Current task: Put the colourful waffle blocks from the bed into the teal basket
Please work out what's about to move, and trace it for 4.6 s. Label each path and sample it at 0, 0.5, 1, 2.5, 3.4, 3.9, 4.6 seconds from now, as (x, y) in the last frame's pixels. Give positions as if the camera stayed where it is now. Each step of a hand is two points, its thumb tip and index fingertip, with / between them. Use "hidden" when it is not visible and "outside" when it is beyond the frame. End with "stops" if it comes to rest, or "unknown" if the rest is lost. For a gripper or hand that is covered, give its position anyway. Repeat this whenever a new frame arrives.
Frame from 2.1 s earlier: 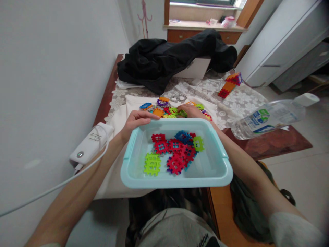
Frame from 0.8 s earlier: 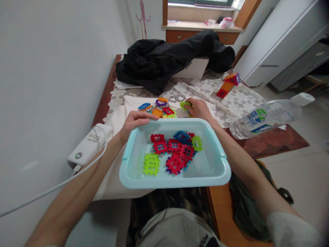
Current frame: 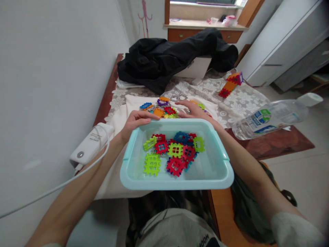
teal plastic basket: (177, 154) (176, 154) (176, 154) (176, 154) (176, 155) (176, 157) (175, 165)
red and lime green waffle blocks: hidden hidden hidden (177, 115) (188, 107) (200, 120) (178, 160)
left hand: (152, 121)/(156, 118) (153, 121)/(157, 118) (153, 122)/(157, 119) (153, 121)/(157, 119) (152, 122)/(157, 119) (153, 122)/(157, 120) (154, 128)/(159, 126)
right hand: (176, 114)/(173, 106) (176, 121)/(171, 109) (173, 122)/(168, 117) (176, 119)/(173, 116) (179, 107)/(182, 106) (209, 130)/(187, 124) (174, 121)/(173, 117)

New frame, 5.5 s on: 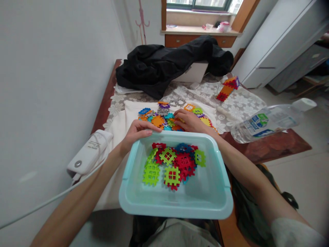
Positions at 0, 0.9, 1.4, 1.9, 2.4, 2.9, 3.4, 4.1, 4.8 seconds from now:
teal plastic basket: (176, 173) (179, 165) (177, 163) stops
yellow and orange waffle blocks: (178, 122) (199, 123) (179, 151) stops
orange window block and green block: (193, 109) (193, 109) (193, 109) (186, 112) (188, 112) (199, 122) (162, 158) stops
teal, orange and green waffle blocks: hidden (174, 118) (174, 118) (174, 118) (174, 118) (174, 118) (174, 118) (176, 119) (193, 115)
left hand: (155, 134)/(159, 131) (152, 130)/(156, 128) stops
right hand: (174, 122)/(172, 123) (211, 127)/(192, 120) (178, 122)/(176, 113) (181, 114)/(180, 106) (186, 111)/(184, 111) (210, 115)/(188, 112) (173, 128)/(168, 124) (174, 123)/(173, 120) (197, 109)/(187, 109)

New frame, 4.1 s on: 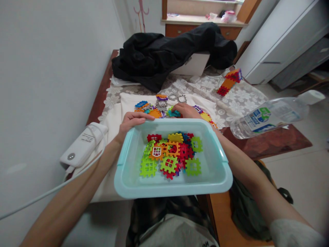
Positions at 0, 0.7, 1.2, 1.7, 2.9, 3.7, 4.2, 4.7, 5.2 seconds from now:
teal, orange and green waffle blocks: (174, 113) (190, 107) (166, 153) stops
teal and dark blue waffle blocks: hidden hidden hidden (174, 114) hidden (195, 113) (180, 152) stops
lime green and red waffle blocks: hidden hidden hidden hidden hidden hidden hidden (175, 114) (181, 104)
right hand: (171, 117)/(171, 114) (195, 101)/(185, 102) (169, 122)/(165, 117) (171, 124)/(166, 120) unknown

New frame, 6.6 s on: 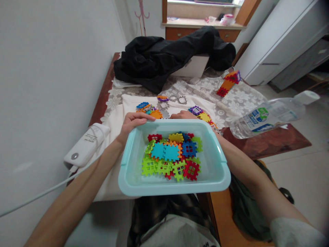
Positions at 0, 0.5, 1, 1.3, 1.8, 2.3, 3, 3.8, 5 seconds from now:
red, yellow and orange waffle blocks: hidden (183, 115) (183, 116) (183, 117) (183, 116) (186, 108) (185, 143) (176, 165) (176, 165)
purple window block and orange block: hidden hidden hidden hidden hidden hidden (183, 115) (185, 116) (159, 151)
right hand: (173, 125)/(172, 124) (181, 100)/(187, 110) (173, 115)/(178, 117) (181, 125)/(175, 121) (180, 120)/(178, 118) (184, 100)/(186, 98) (197, 100)/(186, 105) (183, 124)/(179, 121) (182, 113)/(179, 105)

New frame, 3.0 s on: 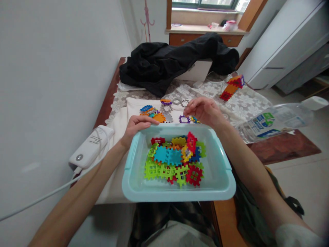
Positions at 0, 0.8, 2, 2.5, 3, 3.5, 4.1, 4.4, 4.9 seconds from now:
red, yellow and orange waffle blocks: (189, 148) (179, 170) stops
purple window block and orange block: (187, 119) (188, 120) (163, 154) stops
grey and purple waffle blocks: (186, 103) (186, 103) (186, 103) (185, 106) (186, 110) (194, 116) (193, 118) (193, 116) (190, 118)
right hand: (201, 104)/(189, 109) (186, 127)/(182, 124) (185, 117)/(183, 109) (184, 111)/(182, 108) (186, 110)/(186, 106) (193, 113)/(189, 111) (189, 118)/(196, 115) (187, 121)/(189, 116) (187, 123)/(185, 122)

